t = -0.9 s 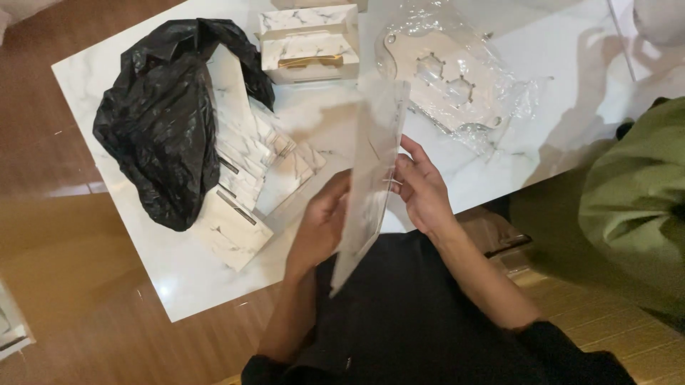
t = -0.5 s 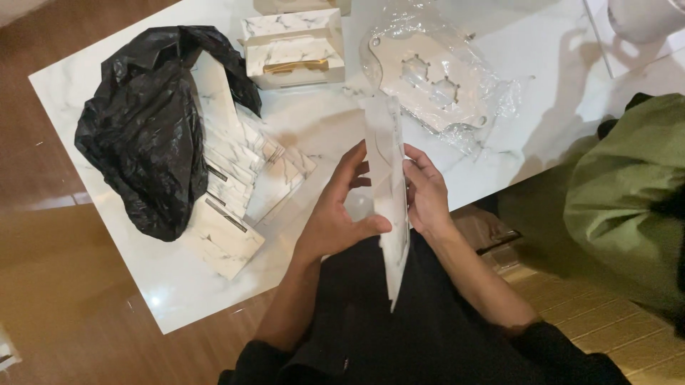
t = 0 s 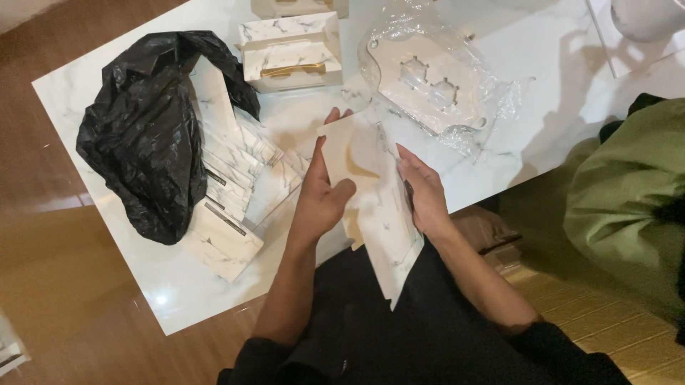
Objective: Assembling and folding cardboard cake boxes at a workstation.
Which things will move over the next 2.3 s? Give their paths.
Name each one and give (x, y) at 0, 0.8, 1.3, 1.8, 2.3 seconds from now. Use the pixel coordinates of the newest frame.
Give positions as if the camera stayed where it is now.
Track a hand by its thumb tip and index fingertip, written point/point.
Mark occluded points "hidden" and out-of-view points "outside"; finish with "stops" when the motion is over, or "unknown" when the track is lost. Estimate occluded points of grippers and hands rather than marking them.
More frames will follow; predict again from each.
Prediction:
white marble-patterned cardboard cake box: (375, 198) (356, 194) (379, 194) (390, 191) (389, 199)
left hand: (348, 179)/(331, 113) (330, 177)/(326, 115) (325, 196)/(337, 147) (343, 202)/(347, 149) (348, 183)/(348, 131)
right hand: (405, 164)/(397, 148) (355, 227)/(364, 161) (411, 176)/(402, 159) (419, 165)/(418, 146) (422, 185)/(398, 181)

